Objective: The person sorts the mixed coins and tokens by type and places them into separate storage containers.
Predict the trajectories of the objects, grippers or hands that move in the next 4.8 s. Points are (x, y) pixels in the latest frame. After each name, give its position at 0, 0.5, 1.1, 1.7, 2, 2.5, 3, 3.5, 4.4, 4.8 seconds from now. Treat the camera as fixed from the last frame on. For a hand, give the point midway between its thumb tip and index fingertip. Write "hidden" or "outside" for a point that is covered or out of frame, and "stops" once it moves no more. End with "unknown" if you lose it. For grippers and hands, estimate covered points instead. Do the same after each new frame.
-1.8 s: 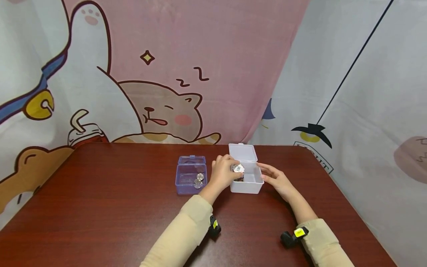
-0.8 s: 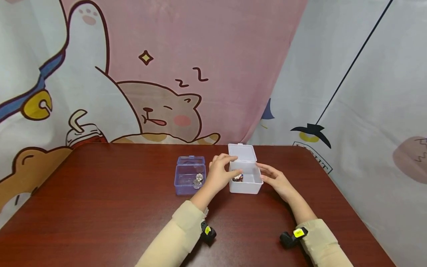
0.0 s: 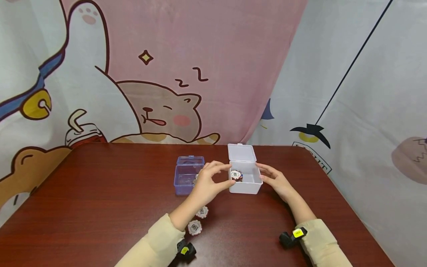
green poker chip: hidden (188, 215) (188, 215) (188, 215) (188, 215) (188, 215) (187, 215) (186, 216) (202, 212) (214, 205)
left hand: (238, 175) (230, 187) (215, 197) (201, 206) (197, 210) (195, 213) (194, 217) (193, 218) (209, 213) (222, 207)

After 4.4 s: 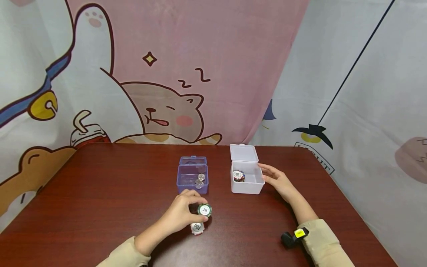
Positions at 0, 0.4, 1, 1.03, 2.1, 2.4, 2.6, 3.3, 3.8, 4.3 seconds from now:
green poker chip: (205, 211) (217, 204) (232, 196) (233, 196) (242, 172) (241, 166) (241, 166) (241, 167) (239, 171) (240, 173)
left hand: (212, 212) (224, 207) (240, 199) (241, 198) (250, 173) (249, 167) (248, 167) (249, 168) (249, 167) (248, 172)

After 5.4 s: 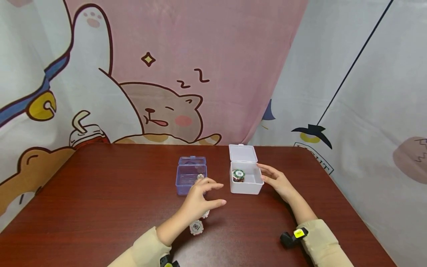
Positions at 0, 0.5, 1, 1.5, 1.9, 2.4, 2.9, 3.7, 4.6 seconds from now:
white poker chip: (206, 214) (206, 214) (206, 214) (203, 211) (203, 212) (206, 211) (216, 209) (235, 192) (241, 170)
left hand: (230, 195) (221, 204) (213, 209) (211, 212) (211, 213) (213, 212) (224, 210) (244, 193) (249, 171)

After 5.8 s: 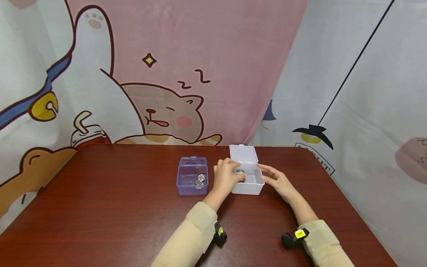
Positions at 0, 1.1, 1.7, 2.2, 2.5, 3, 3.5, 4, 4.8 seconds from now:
white poker chip: (198, 229) (198, 229) (198, 229) (198, 229) (198, 229) (198, 229) (197, 228) (196, 228) (207, 220)
left hand: (248, 170) (244, 185) (238, 199) (227, 210) (219, 215) (211, 226) (207, 232) (206, 233) (217, 223)

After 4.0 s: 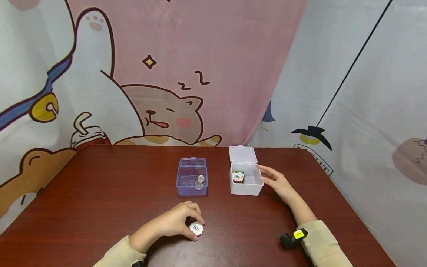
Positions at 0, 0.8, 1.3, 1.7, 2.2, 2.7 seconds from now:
white poker chip: (196, 228) (207, 220) (220, 209) (228, 197) (236, 181) hidden
left hand: (206, 234) (217, 224) (230, 212) (238, 200) (246, 182) unknown

